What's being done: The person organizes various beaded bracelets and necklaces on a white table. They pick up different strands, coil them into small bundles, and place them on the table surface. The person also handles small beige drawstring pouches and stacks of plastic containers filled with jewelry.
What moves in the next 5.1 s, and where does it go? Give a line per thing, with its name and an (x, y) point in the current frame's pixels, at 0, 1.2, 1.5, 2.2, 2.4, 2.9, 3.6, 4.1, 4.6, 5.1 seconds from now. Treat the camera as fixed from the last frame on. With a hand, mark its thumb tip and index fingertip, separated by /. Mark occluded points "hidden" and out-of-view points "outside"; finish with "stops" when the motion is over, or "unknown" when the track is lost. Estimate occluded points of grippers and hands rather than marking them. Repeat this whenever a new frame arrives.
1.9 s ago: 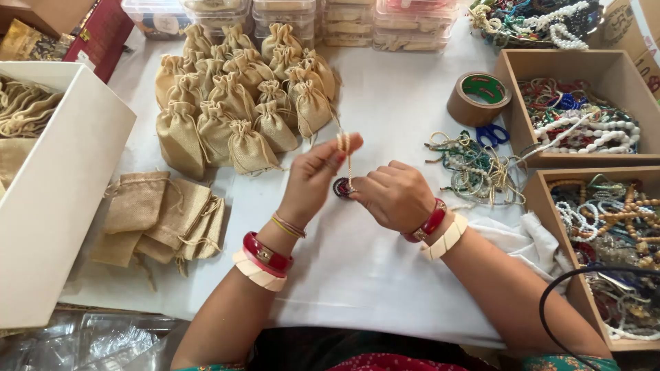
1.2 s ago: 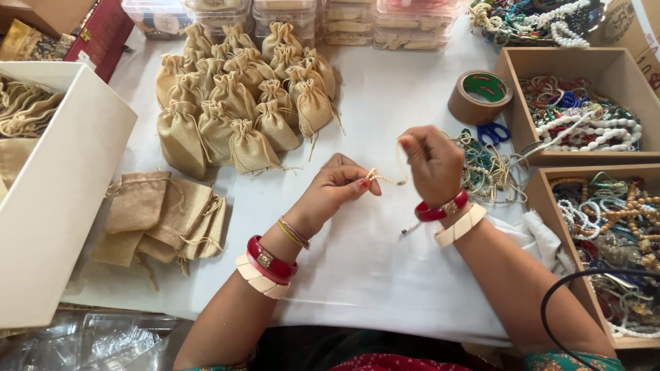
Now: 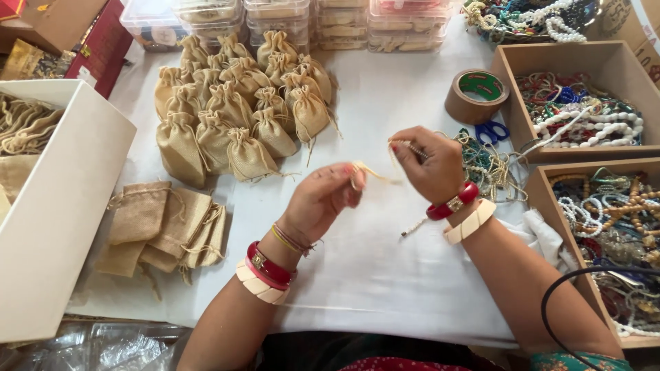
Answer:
cream bead strand: (377, 173) (362, 181) (371, 170) (346, 156) (354, 163) (362, 166) (364, 171) (354, 165) (366, 165) (361, 170)
left hand: (348, 171)/(362, 185) (353, 168)/(362, 179) (364, 175)/(372, 188) (337, 155)/(348, 160) (354, 163)/(361, 163) (356, 170)/(367, 176) (369, 181)/(369, 178) (351, 166)/(361, 168) (366, 177)/(364, 163) (367, 179)/(357, 172)
right hand: (398, 141)/(398, 136) (362, 186)/(367, 181) (368, 170)/(371, 171) (366, 170)/(368, 165) (361, 190)/(370, 192) (375, 164)/(379, 165) (373, 176)/(382, 168) (364, 182)/(357, 171) (372, 186)/(369, 182) (381, 175)/(382, 169)

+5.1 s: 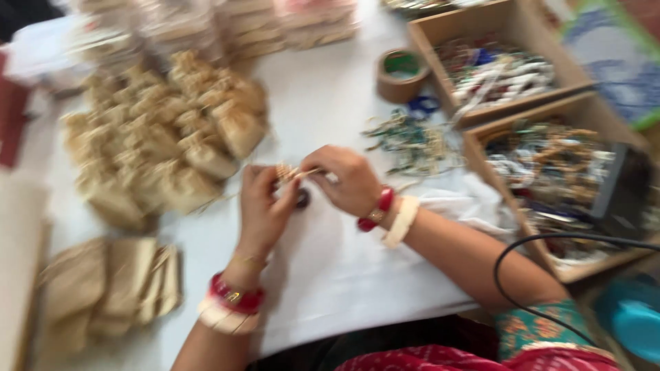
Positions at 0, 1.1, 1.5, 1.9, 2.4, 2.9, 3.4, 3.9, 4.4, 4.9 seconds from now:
cream bead strand: (288, 173) (293, 176) (300, 175) (287, 178) (306, 138) (295, 137) stops
left hand: (297, 179)/(287, 175) (298, 180)/(296, 177) (298, 182)/(304, 178) (289, 180)/(283, 173) (273, 172)/(253, 148) (271, 171)/(255, 150) (265, 175)/(254, 147) (274, 176)/(259, 154) (293, 187)/(290, 165) (299, 186)/(306, 186)
right hand: (307, 174)/(306, 168) (306, 177)/(303, 169) (309, 172)/(304, 166) (298, 188)/(296, 181) (306, 131)/(306, 124) (303, 135)/(304, 118) (310, 124)/(298, 103) (373, 123)/(374, 110) (361, 119)/(367, 104) (317, 166)/(308, 148)

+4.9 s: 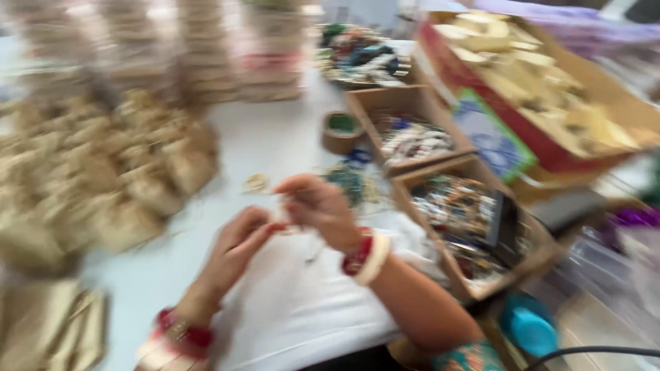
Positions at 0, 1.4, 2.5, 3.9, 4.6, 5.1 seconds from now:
translucent white bead strand: (292, 227) (275, 210) (274, 234) stops
left hand: (270, 227)/(275, 227) (253, 261)/(253, 245) (265, 217)/(268, 208) (267, 220)/(265, 213) (265, 217)/(262, 213) (268, 222)/(264, 220)
right hand: (288, 208)/(280, 192) (302, 201)/(301, 189) (278, 207)/(271, 202) (268, 214)/(269, 208) (272, 218)/(272, 206) (274, 209)/(278, 212)

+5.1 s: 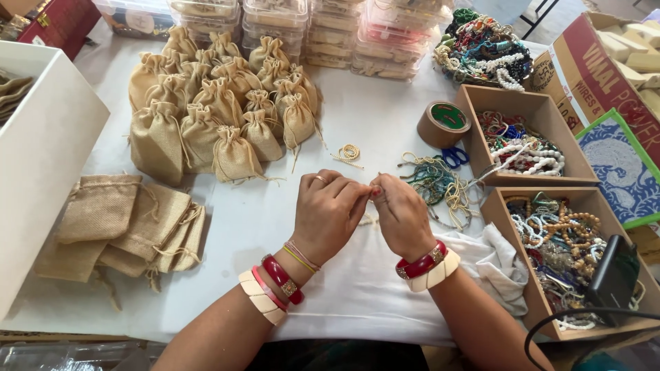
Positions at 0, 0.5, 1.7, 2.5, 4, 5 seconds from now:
translucent white bead strand: (368, 214) (358, 212) (365, 198) (336, 181) (375, 222) (375, 222)
green bead strand: hidden hidden hidden (399, 183) (399, 183) (364, 194)
left hand: (367, 196)/(366, 193) (354, 180)/(356, 161) (360, 195)/(363, 203) (336, 172)/(349, 163) (359, 215)/(355, 196) (356, 195)/(360, 190)
right hand: (374, 185)/(374, 190) (365, 203)/(363, 197) (371, 189)/(377, 181) (347, 201)/(349, 194) (380, 210)/(377, 199) (369, 199)/(373, 191)

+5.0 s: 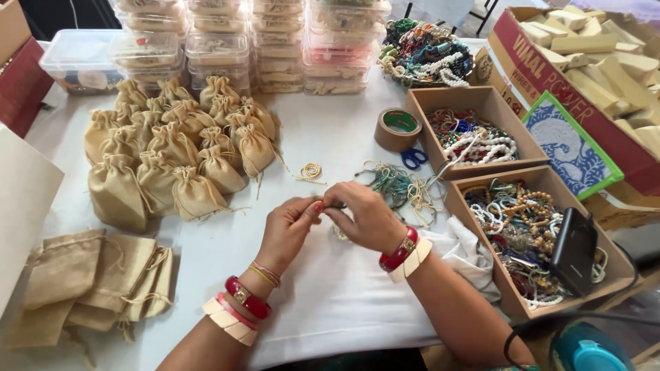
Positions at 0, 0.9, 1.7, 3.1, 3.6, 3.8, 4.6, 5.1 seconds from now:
green bead strand: (323, 204) (326, 200) (328, 245) (318, 242) (320, 242) (321, 242) (319, 242) (324, 244)
left hand: (319, 206)/(324, 201) (254, 169)/(274, 175) (315, 207)/(325, 210) (316, 205)/(325, 215) (318, 206)/(329, 215) (317, 204)/(328, 216) (315, 201)/(325, 216) (326, 213)/(333, 218)
right hand: (330, 208)/(332, 200) (391, 155)/(383, 148) (346, 208)/(343, 175) (334, 203)/(334, 198) (334, 198)/(337, 194) (333, 199)/(335, 194) (330, 199)/(332, 197) (330, 199)/(339, 202)

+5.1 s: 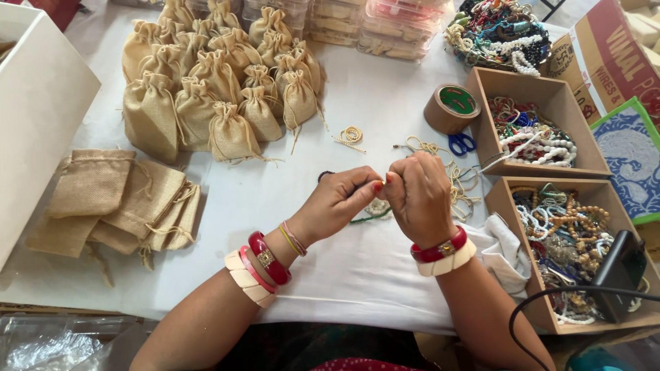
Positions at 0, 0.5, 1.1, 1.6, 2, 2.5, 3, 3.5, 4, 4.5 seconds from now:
green bead strand: (370, 217) (370, 216) (365, 214) (375, 219) (384, 206) (357, 170) (365, 194) (364, 183) (336, 172) (342, 179)
left hand: (376, 186)/(381, 193) (372, 182)/(373, 188) (372, 182)/(371, 183) (376, 187)/(370, 187) (375, 179)/(370, 175) (329, 137)/(345, 134) (367, 170)/(373, 179) (355, 179)/(361, 174) (321, 153)/(328, 154) (343, 186)/(341, 181)
right hand: (384, 172)/(393, 177) (378, 176)/(383, 176) (383, 177)/(385, 182) (383, 165)/(385, 180) (397, 153)/(392, 194) (356, 196)/(357, 201) (341, 204)/(342, 203) (374, 179)/(387, 182) (347, 188)/(352, 180) (351, 187)/(365, 168)

